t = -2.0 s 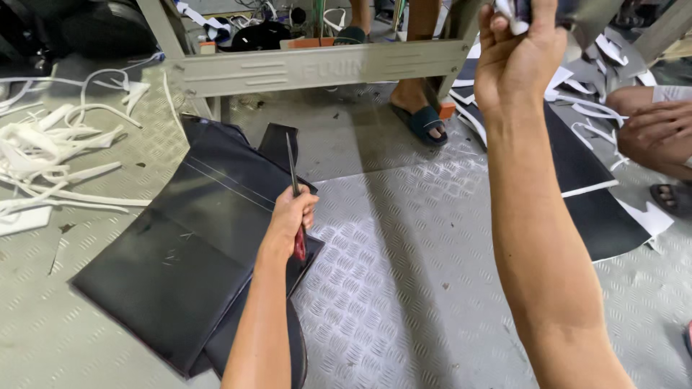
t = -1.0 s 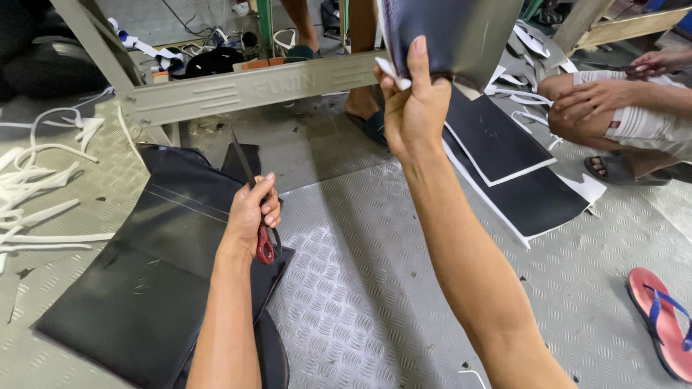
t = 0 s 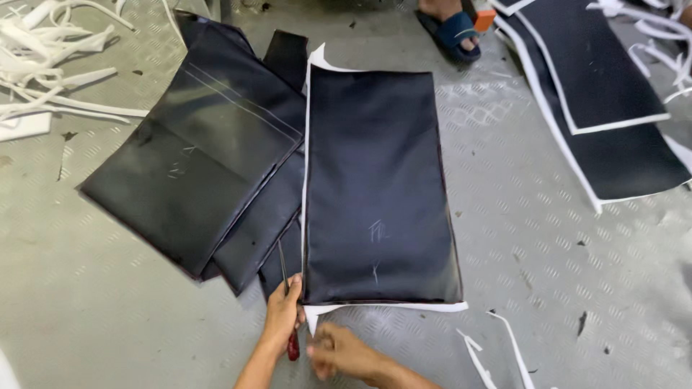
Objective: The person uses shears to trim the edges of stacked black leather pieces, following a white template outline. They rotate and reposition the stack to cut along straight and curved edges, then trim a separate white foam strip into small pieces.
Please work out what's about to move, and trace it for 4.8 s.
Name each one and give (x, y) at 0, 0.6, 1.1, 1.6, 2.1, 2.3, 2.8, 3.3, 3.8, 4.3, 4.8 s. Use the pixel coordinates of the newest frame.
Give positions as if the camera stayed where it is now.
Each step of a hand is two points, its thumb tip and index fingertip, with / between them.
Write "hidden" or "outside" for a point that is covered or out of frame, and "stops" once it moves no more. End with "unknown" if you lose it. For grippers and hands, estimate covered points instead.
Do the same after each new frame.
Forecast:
red-handled shears: (288, 297) (316, 288) (395, 232) (463, 222) (405, 237) (388, 244) (335, 245) (350, 189) (346, 258) (343, 278) (346, 279)
black foam-backed leather panel marked FR: (378, 186) (377, 188) (374, 188) (339, 265) (169, 321) (165, 322) (175, 286) (191, 270) (176, 246) (191, 252) (191, 250)
left hand: (295, 276)/(303, 276) (316, 255)/(324, 257) (318, 239)/(287, 221) (260, 297)/(253, 261) (329, 366)/(328, 306) outside/(322, 359) (299, 300)/(290, 273) (370, 346)/(380, 309) (274, 207)/(266, 193) (294, 229)/(293, 219) (303, 231)/(305, 230)
right hand: (311, 350)/(314, 349) (327, 321)/(320, 287) (384, 265)/(390, 250) (438, 234)/(436, 237) (388, 261)/(391, 257) (376, 273)/(378, 265) (331, 272)/(325, 270) (327, 234)/(331, 215) (358, 305)/(332, 272) (368, 325)/(330, 298) (366, 325)/(337, 301)

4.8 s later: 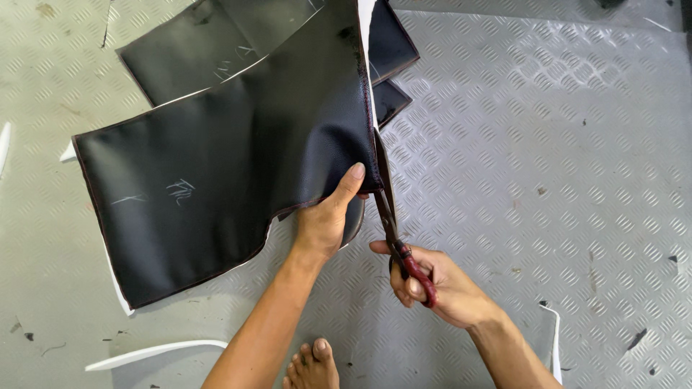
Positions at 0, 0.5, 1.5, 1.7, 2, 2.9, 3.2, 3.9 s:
red-handled shears: (393, 230) (393, 224) (412, 221) (412, 225) (406, 221) (402, 221) (401, 225) (401, 207)
black foam-backed leather panel marked FR: (236, 160) (235, 169) (240, 166) (236, 163) (236, 169) (237, 173) (236, 175) (242, 188)
left hand: (359, 167)/(360, 167) (375, 188)/(370, 180) (381, 215)/(384, 153) (370, 208)/(386, 169) (361, 222)/(381, 193) (357, 241)/(381, 211) (357, 243)/(380, 212) (356, 273)/(377, 242)
right hand: (409, 285)/(374, 247) (411, 266)/(370, 243) (416, 256)/(393, 242) (426, 255)/(392, 246) (427, 246)/(387, 244) (418, 246)/(412, 265) (409, 255)/(404, 266) (411, 232)/(399, 244)

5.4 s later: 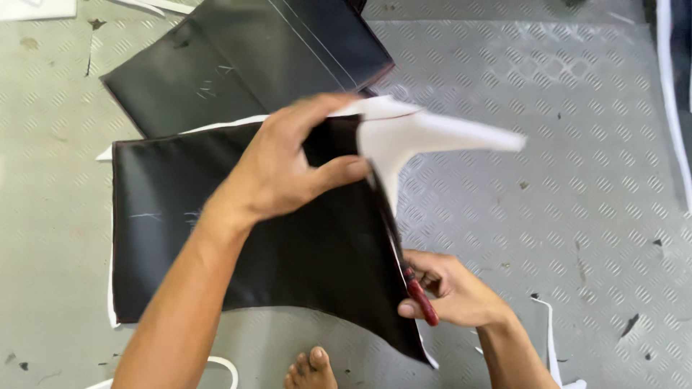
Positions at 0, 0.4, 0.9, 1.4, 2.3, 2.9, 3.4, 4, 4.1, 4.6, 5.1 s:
red-handled shears: (404, 265) (430, 235) (433, 215) (433, 198) (425, 195) (396, 210) (481, 208) (424, 184) (430, 176) (394, 235) (392, 237)
black foam-backed leather panel marked FR: (270, 227) (284, 238) (288, 235) (292, 235) (285, 240) (185, 238) (256, 118) (292, 143) (290, 144) (272, 108) (283, 119)
curved white foam offcut with a wide pointed end: hidden hidden hidden hidden hidden (432, 181) (688, 313) outside stops
left hand: (360, 168)/(345, 108) (410, 165)/(379, 147) (423, 173)/(375, 162) (424, 172)/(393, 157) (408, 176)/(383, 165) (179, 104)/(172, 89) (460, 276)/(436, 215) (366, 259)/(399, 264) (370, 239)/(390, 233) (341, 129)/(335, 111) (350, 168)/(352, 153)
right hand: (400, 312)/(387, 276) (443, 310)/(404, 243) (438, 294)/(402, 229) (425, 280)/(387, 221) (412, 274)/(382, 227) (401, 225)/(382, 229) (480, 226)/(456, 214) (392, 219)/(398, 205) (398, 216)/(406, 198) (403, 292)/(373, 244) (418, 297)/(372, 260)

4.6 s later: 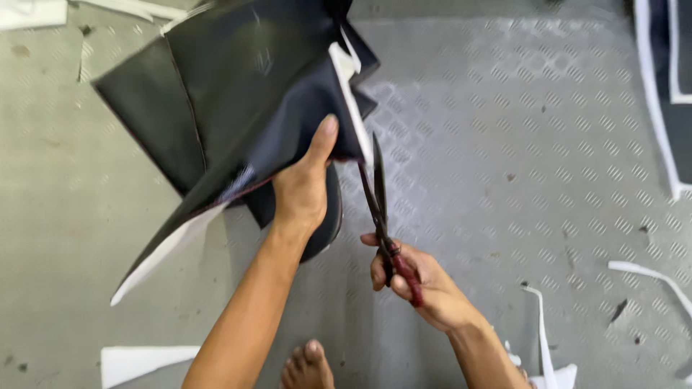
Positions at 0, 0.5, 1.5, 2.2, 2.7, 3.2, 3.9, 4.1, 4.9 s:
red-handled shears: (384, 229) (382, 232) (381, 241) (385, 260) (420, 295) (406, 290) (398, 286) (397, 279) (387, 263)
black foam-backed leather panel marked FR: (259, 108) (271, 118) (273, 115) (280, 123) (286, 140) (277, 143) (279, 152) (280, 156) (281, 163)
left hand: (328, 127)/(323, 109) (339, 165)/(341, 151) (345, 177)/(347, 165) (350, 216)/(359, 216) (387, 278)/(389, 239) (350, 257)/(368, 223) (351, 267)/(376, 239) (348, 277)/(376, 249) (347, 296)/(372, 267)
right hand: (393, 284)/(364, 239) (408, 288)/(364, 255) (405, 291)/(366, 263) (403, 306)/(372, 281) (427, 334)/(407, 314) (424, 324)/(394, 318) (407, 319)/(382, 310) (411, 309)/(383, 306) (393, 294)/(381, 299)

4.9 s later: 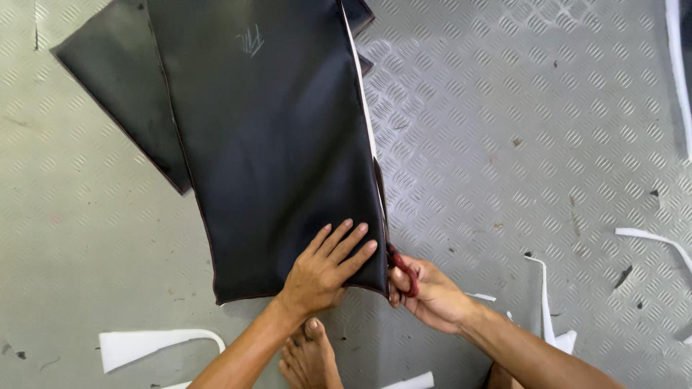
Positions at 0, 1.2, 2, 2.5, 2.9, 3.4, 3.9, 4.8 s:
red-handled shears: (387, 236) (385, 190) (382, 166) (380, 142) (380, 126) (380, 117) (376, 146) (448, 143)
black foam-backed leather panel marked FR: (272, 135) (283, 158) (285, 175) (285, 179) (284, 181) (289, 178) (295, 163) (342, 144)
left hand: (347, 270)/(373, 240) (344, 318)/(375, 291) (355, 367)/(370, 321) (357, 374)/(373, 328) (356, 365)/(374, 335) (362, 366)/(383, 330) (317, 38)/outside outside
right hand: (394, 267)/(383, 272) (391, 216)/(370, 217) (391, 192)/(374, 196) (386, 166)/(370, 171) (386, 150)/(374, 161) (383, 144)/(366, 147) (368, 179)/(375, 152) (419, 207)/(421, 185)

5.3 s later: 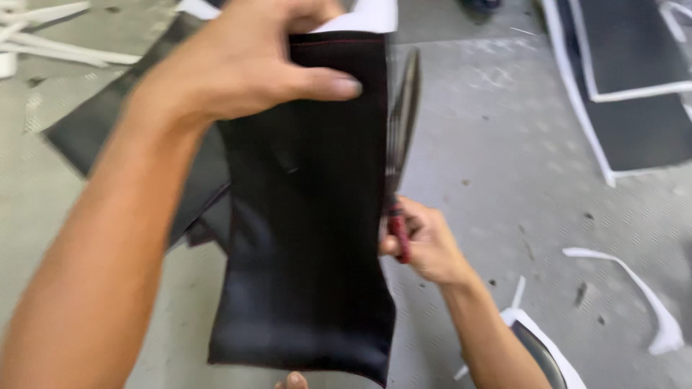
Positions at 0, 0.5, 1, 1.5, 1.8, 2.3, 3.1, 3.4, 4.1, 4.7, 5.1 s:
red-handled shears: (398, 173) (238, 286) (384, 248) (339, 290) (339, 256) (340, 251) (338, 244) (340, 236) (344, 228) (353, 218) (350, 222)
black foam-backed leather panel marked FR: (308, 200) (232, 163) (188, 142) (192, 139) (192, 140) (194, 142) (197, 149) (199, 155) (204, 163) (208, 176) (208, 176)
long thin white foam strip: hidden (350, 195) (442, 204) (490, 238) stops
right hand: (375, 242)/(376, 216) (229, 297)/(228, 282) (362, 268)/(359, 258) (335, 304)/(322, 301) (346, 279)/(321, 272) (345, 275)/(322, 269) (343, 266)/(319, 262) (345, 257)/(321, 257) (343, 249)/(331, 252) (358, 239)/(337, 240) (349, 240)/(333, 243)

